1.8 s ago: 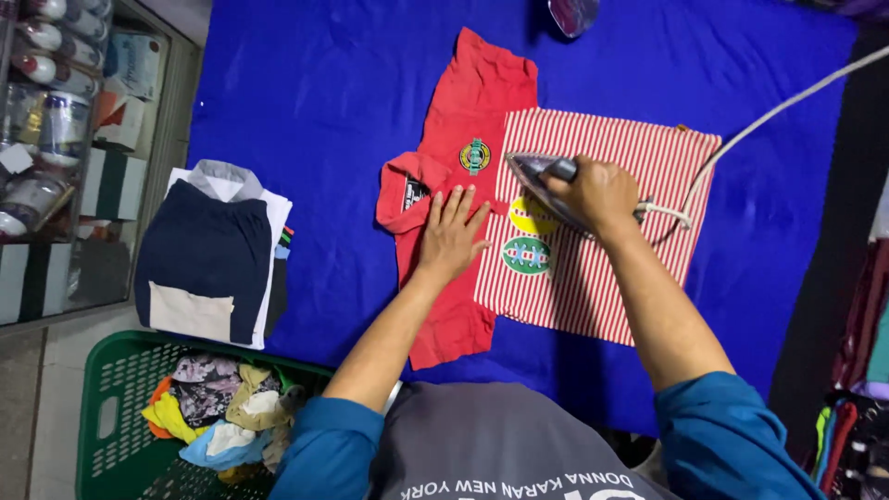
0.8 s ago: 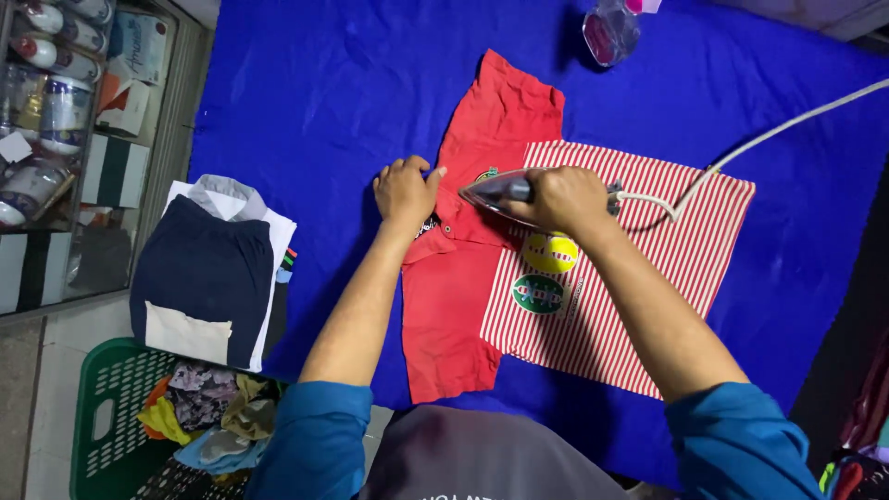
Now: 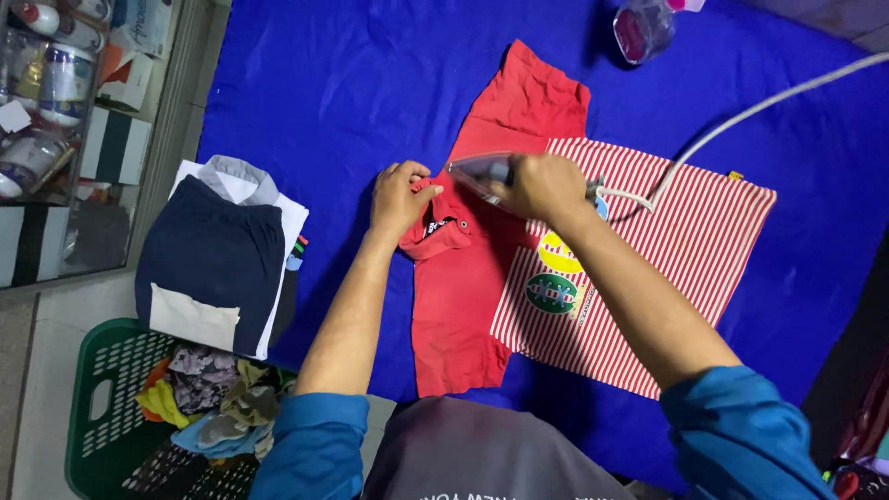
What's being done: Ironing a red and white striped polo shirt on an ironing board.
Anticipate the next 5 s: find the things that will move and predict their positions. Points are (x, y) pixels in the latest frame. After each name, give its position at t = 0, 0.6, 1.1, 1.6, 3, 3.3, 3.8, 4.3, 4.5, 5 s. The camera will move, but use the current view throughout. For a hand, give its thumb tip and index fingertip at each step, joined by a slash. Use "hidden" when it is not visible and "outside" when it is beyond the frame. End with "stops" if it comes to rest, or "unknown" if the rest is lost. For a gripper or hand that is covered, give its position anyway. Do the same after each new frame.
grey corded clothes iron: (518, 183) (567, 203) (519, 168) (540, 188) (579, 174) (578, 172) (579, 136) (575, 80) (565, 78) (564, 82)
left hand: (440, 188)/(424, 174) (428, 179)/(423, 167) (423, 187)/(417, 177) (425, 155)/(424, 150) (589, 126)/(587, 103) (581, 127)/(577, 98) (551, 82)/(535, 61) (495, 66)/(479, 75) (490, 134)/(467, 137) (475, 143)/(453, 144)
right hand: (492, 181)/(520, 170) (539, 218)/(565, 198) (496, 164)/(523, 155) (512, 192)/(542, 177) (544, 184)/(575, 174) (543, 185)/(571, 175) (544, 143)/(579, 131) (544, 79)/(579, 70) (538, 67)/(571, 55) (539, 85)/(566, 73)

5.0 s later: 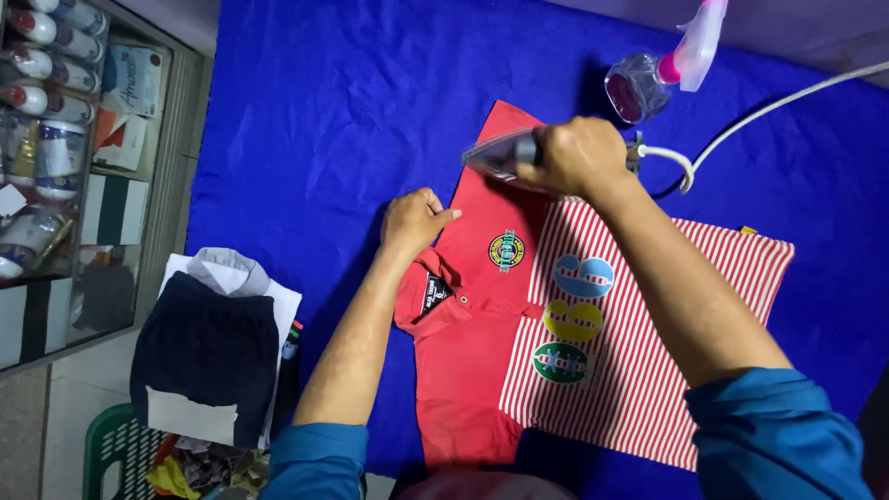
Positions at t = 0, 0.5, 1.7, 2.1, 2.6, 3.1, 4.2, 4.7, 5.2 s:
grey corded clothes iron: (545, 158) (538, 158) (544, 162) (535, 146) (563, 250) (649, 350) (450, 391) (466, 400) (438, 412)
left hand: (457, 213)/(435, 215) (456, 217)/(432, 217) (449, 231)/(430, 220) (446, 232)/(428, 222) (445, 230)/(430, 219) (408, 327)/(388, 313) (489, 445)/(488, 440) (416, 451)/(398, 444) (417, 448)/(412, 449)
right hand: (518, 164)/(546, 148) (509, 159)/(539, 138) (516, 149)/(547, 138) (504, 133)/(538, 122) (536, 245)/(568, 233) (619, 350)/(652, 329) (420, 394)/(453, 376) (435, 406)/(468, 382) (425, 432)/(444, 402)

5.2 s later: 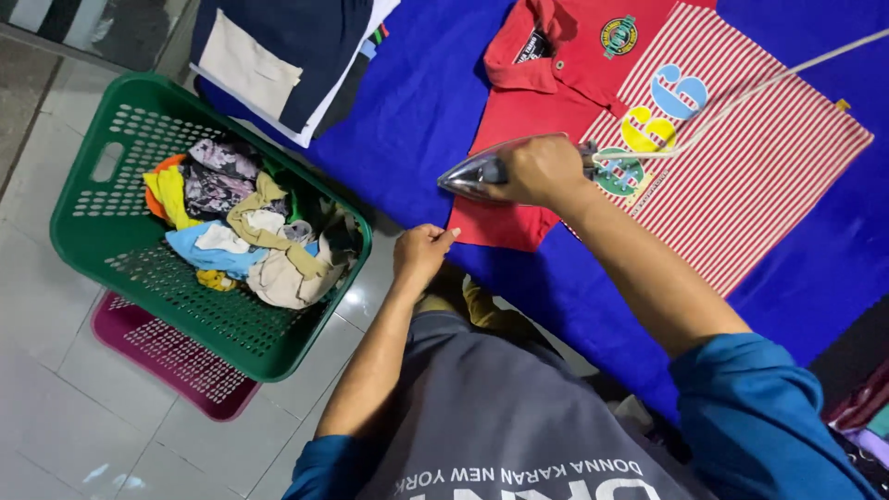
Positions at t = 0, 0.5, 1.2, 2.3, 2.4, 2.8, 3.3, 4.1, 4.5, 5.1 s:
grey corded clothes iron: (511, 171) (530, 191) (525, 175) (511, 167) (504, 165) (529, 199) (513, 183) (539, 120) (552, 120) (547, 138)
left hand: (458, 231)/(446, 241) (449, 235)/(443, 239) (449, 236)/(441, 241) (441, 240)/(426, 242) (434, 238)/(421, 240) (418, 241)/(408, 240) (415, 227)/(408, 226) (452, 226)/(436, 224) (448, 228)/(432, 226) (438, 235)/(424, 231)
right hand: (492, 187)/(518, 166) (530, 237)/(536, 209) (508, 212)/(513, 178) (486, 196)/(500, 169) (482, 189)/(506, 165) (534, 247)/(528, 221) (501, 210)/(514, 185) (516, 103)/(548, 95) (524, 114)/(562, 109) (519, 136)/(549, 128)

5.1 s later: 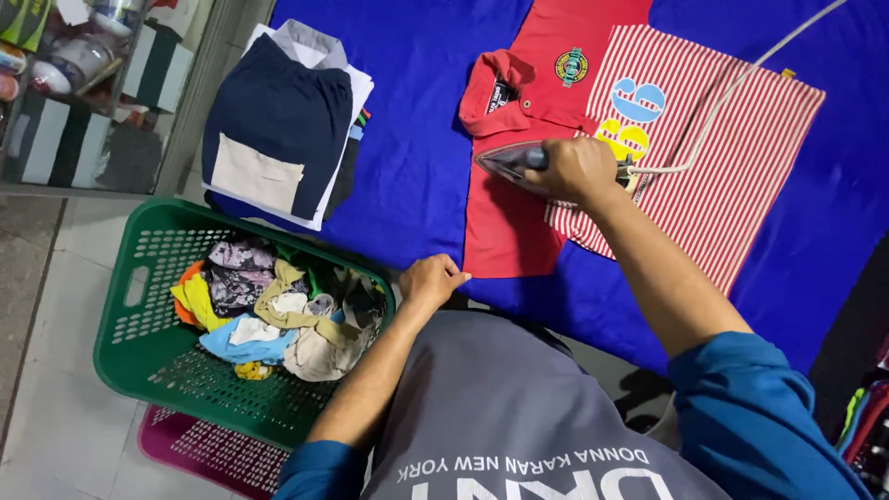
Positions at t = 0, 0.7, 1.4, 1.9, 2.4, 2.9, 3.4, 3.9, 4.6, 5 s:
grey corded clothes iron: (550, 169) (570, 89) (542, 38) (518, 57) (542, 110) (626, 183) (792, 226) (812, 122) outside outside
left hand: (468, 276)/(453, 275) (471, 146)/(456, 144) (474, 118)/(466, 110) (454, 131)/(450, 125) (485, 218)/(473, 220) (500, 241)/(480, 239) (503, 237)/(482, 233) (604, 166)/(597, 119) (634, 110)/(630, 72) (608, 102)/(611, 68)
right hand: (525, 173)/(550, 161) (536, 107)/(575, 104) (523, 51)/(551, 59) (496, 79)/(529, 80) (500, 137)/(529, 126) (567, 211)/(587, 188) (765, 208)/(786, 231) (734, 121)/(757, 138) outside (883, 105)/outside

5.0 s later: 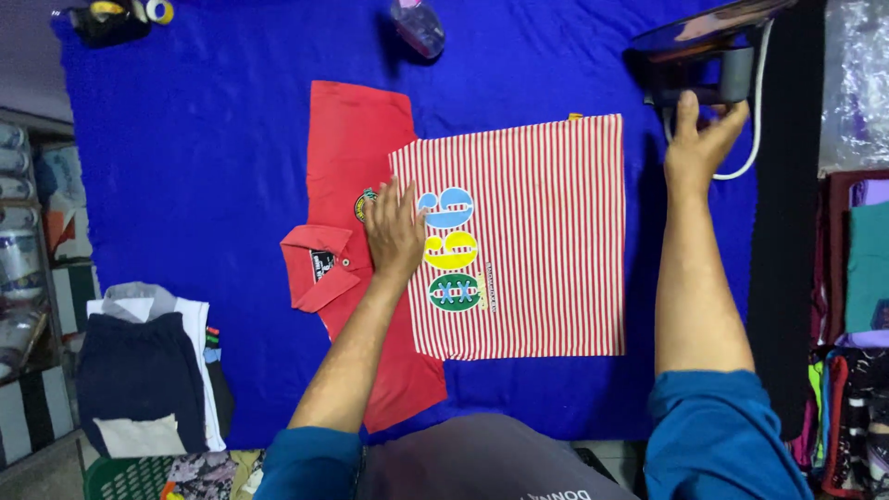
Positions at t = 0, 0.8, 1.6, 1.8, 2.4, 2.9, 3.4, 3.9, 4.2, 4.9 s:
grey corded clothes iron: (702, 58) (702, 88) (702, 88) (702, 88) (702, 88) (702, 88) (702, 88) (702, 88) (702, 88) (714, 56)
red and white striped polo shirt: (463, 249) (469, 268) (448, 155) (460, 186) (446, 213) (453, 225) (449, 238) (444, 234) (449, 213) (448, 218)
left hand: (424, 212)/(408, 183) (320, 211)/(309, 217) (145, 241)/(171, 224) (293, 281)/(297, 281) (345, 282)/(327, 280) (384, 305)/(371, 293) (423, 397)/(417, 368) (428, 358)/(420, 344) (439, 300)/(429, 288) (466, 279)/(448, 242)
right hand: (690, 95)/(724, 91) (610, 163)/(630, 156) (815, 111)/(814, 82) (656, 207)/(658, 198) (609, 265)/(612, 251) (488, 308)/(488, 298) (505, 320)/(502, 311) (572, 292)/(587, 270) (588, 248)/(609, 227) (739, 53)/(764, 48)

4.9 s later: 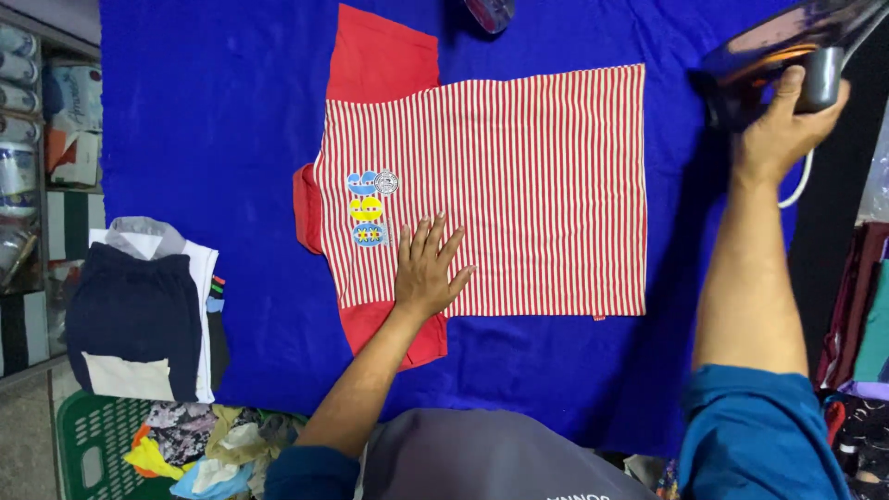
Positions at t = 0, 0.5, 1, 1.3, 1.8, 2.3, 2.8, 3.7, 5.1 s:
grey corded clothes iron: (781, 67) (559, 265) (529, 146) (634, 131) (524, 202) (543, 232) (560, 346) (663, 312) (331, 108)
left hand: (473, 267)/(460, 227) (454, 218)/(430, 179) (453, 222)/(430, 181) (452, 221)/(428, 182) (454, 225)/(423, 179) (461, 247)/(428, 187) (460, 311)/(429, 249) (457, 297)/(428, 248) (386, 216)/(346, 181)
right hand: (805, 66)/(834, 64) (538, 255)/(564, 241) (520, 132)/(544, 113) (637, 95)/(681, 85) (518, 196)/(534, 176) (530, 239)/(548, 214) (538, 316)/(547, 292) (632, 244)/(670, 235) (354, 83)/(379, 62)

